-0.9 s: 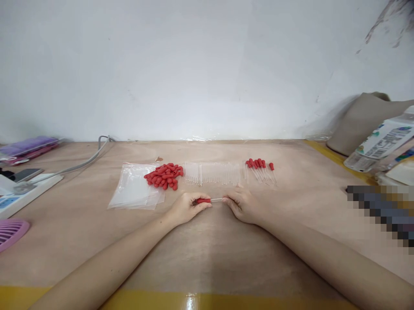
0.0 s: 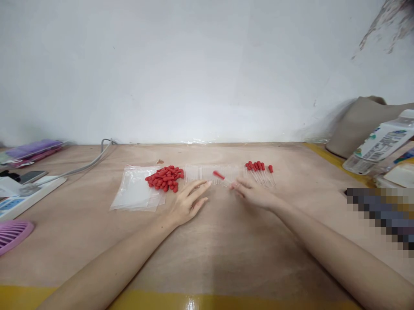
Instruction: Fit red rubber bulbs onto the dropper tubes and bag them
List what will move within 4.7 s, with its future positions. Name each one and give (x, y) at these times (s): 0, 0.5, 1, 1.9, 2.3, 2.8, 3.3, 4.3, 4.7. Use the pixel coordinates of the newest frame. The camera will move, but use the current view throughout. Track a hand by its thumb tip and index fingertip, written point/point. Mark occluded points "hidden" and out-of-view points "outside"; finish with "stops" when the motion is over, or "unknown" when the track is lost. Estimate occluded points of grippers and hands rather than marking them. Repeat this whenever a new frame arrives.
red rubber bulb: (219, 175) (255, 163) hidden hidden hidden hidden hidden hidden hidden
clear dropper tube: hidden hidden hidden hidden (243, 173) (234, 186) (228, 189) (223, 197) (222, 198)
left hand: (204, 198)/(211, 186) (206, 203)/(213, 195) (207, 203)/(213, 199) (207, 203)/(213, 201) (207, 203)/(212, 201) (185, 181)/(182, 180) (180, 176)/(183, 177) (213, 201)/(213, 201) (212, 199)/(213, 197)
right hand: (233, 182)/(231, 191) (259, 171)/(262, 177) (270, 173)/(275, 178) (249, 171)/(253, 176) (245, 175)/(248, 175) (237, 191)/(240, 195) (235, 193)/(235, 197) (230, 199)/(224, 198) (227, 200)/(220, 200)

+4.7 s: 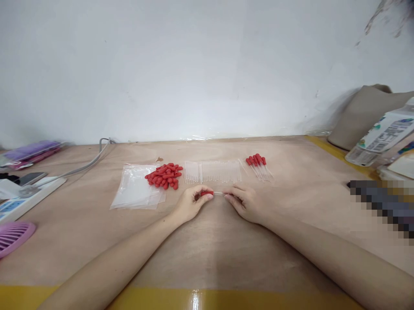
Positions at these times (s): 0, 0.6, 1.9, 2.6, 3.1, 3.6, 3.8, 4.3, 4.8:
red rubber bulb: (207, 193) (210, 198) (208, 200) (214, 183) (257, 156) (258, 158) hidden hidden hidden
clear dropper tube: (223, 194) (223, 198) (223, 200) (227, 186) hidden hidden hidden hidden hidden
left hand: (213, 195)/(214, 193) (213, 201)/(216, 199) (214, 205)/(216, 200) (209, 197)/(212, 181) (209, 199)/(214, 192) (209, 199)/(214, 195) (209, 199)/(214, 196) (209, 199)/(214, 197) (189, 179)/(190, 180)
right hand: (228, 196)/(221, 195) (228, 199)/(222, 199) (228, 200)/(226, 204) (231, 187)/(229, 191) (259, 163)/(262, 169) (256, 166)/(261, 170) (252, 165)/(257, 169) (247, 176)/(252, 181) (242, 170)/(244, 171)

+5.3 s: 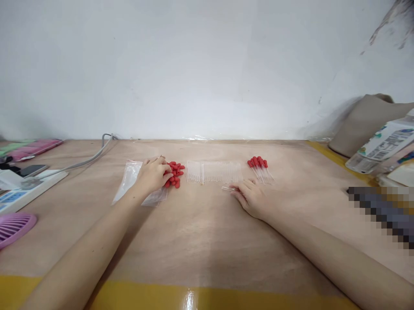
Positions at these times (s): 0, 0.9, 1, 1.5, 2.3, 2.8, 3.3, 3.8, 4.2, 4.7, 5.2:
red rubber bulb: (167, 171) (210, 191) (210, 192) (209, 194) (208, 192) (208, 191) (210, 197) (209, 196) (210, 199) (208, 193) (209, 197)
clear dropper tube: (230, 189) (223, 192) (223, 192) (222, 195) (226, 187) (221, 191) (222, 196) (220, 197) (220, 199) (222, 193) (222, 197)
left hand: (172, 173)/(170, 176) (208, 193)/(210, 194) (209, 193)/(211, 194) (214, 195)/(217, 195) (213, 196)/(214, 192) (213, 194)/(214, 191) (213, 199)/(216, 199) (213, 198)/(214, 196) (214, 202)/(217, 200) (212, 196)/(215, 193) (214, 200)/(216, 196)
right hand: (234, 191)/(231, 190) (229, 194)/(223, 193) (228, 194)/(222, 193) (226, 196)/(219, 195) (229, 192)/(223, 188) (226, 195)/(220, 192) (226, 196)/(219, 197) (224, 197)/(219, 200) (224, 199)/(221, 206) (228, 194)/(224, 193) (225, 197)/(224, 200)

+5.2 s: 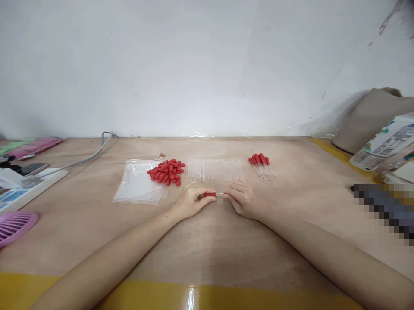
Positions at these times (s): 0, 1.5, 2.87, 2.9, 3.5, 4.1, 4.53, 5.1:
red rubber bulb: (210, 195) (248, 161) stops
clear dropper tube: (223, 195) hidden (253, 172) stops
clear dropper tube: hidden hidden (237, 175) (235, 177) (232, 178) (225, 188) (224, 191) (225, 192)
left hand: (215, 198)/(217, 194) (210, 193)/(212, 190) (191, 183)/(190, 181) (188, 182)/(187, 180) (182, 182)/(182, 182) (210, 190)/(213, 190) (214, 191)/(215, 192) (215, 196)/(217, 197)
right hand: (226, 195)/(225, 198) (251, 166)/(253, 170) (241, 176)/(242, 180) (240, 179)/(242, 183) (239, 186)/(237, 184) (233, 190)/(228, 189) (230, 193)/(227, 195) (232, 191)/(228, 194)

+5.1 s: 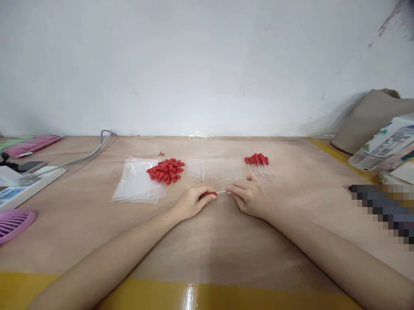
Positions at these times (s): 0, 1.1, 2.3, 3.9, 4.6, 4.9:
red rubber bulb: (210, 194) (207, 191) (209, 196) (248, 156) hidden hidden
left hand: (214, 196)/(217, 197) (213, 194)/(215, 190) (214, 199)/(217, 195) (209, 192)/(209, 192) (181, 159)/(180, 162) (177, 162)/(175, 161)
right hand: (232, 191)/(227, 194) (230, 191)/(227, 192) (224, 194)/(226, 203) (245, 164)/(246, 170) (245, 183)/(245, 188) (246, 186)/(243, 186)

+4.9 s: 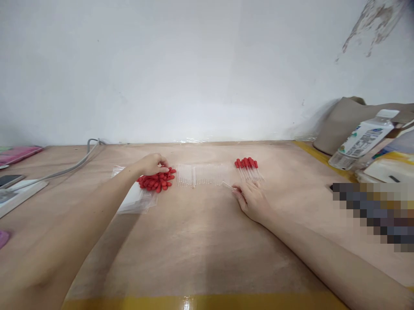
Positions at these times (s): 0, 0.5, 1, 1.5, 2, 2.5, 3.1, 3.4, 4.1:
red rubber bulb: (162, 164) (160, 157) (199, 191) (199, 192) (201, 196) (201, 196) (201, 197) (200, 198) (228, 160)
clear dropper tube: (229, 186) (229, 186) (216, 184) (213, 191) (214, 195) (214, 196) (214, 197) (214, 197) (237, 169)
left hand: (167, 170)/(166, 169) (173, 162)/(168, 162) (202, 193)/(202, 189) (204, 195)/(200, 191) (205, 198)/(207, 198) (206, 198)/(208, 197) (205, 199)/(207, 200) (205, 200)/(207, 199) (203, 196)/(205, 192)
right hand: (236, 191)/(233, 191) (235, 191)/(229, 188) (222, 188)/(219, 189) (218, 194)/(216, 195) (217, 195)/(214, 198) (218, 195)/(215, 197) (218, 196)/(217, 200) (216, 197)/(216, 201) (235, 173)/(239, 179)

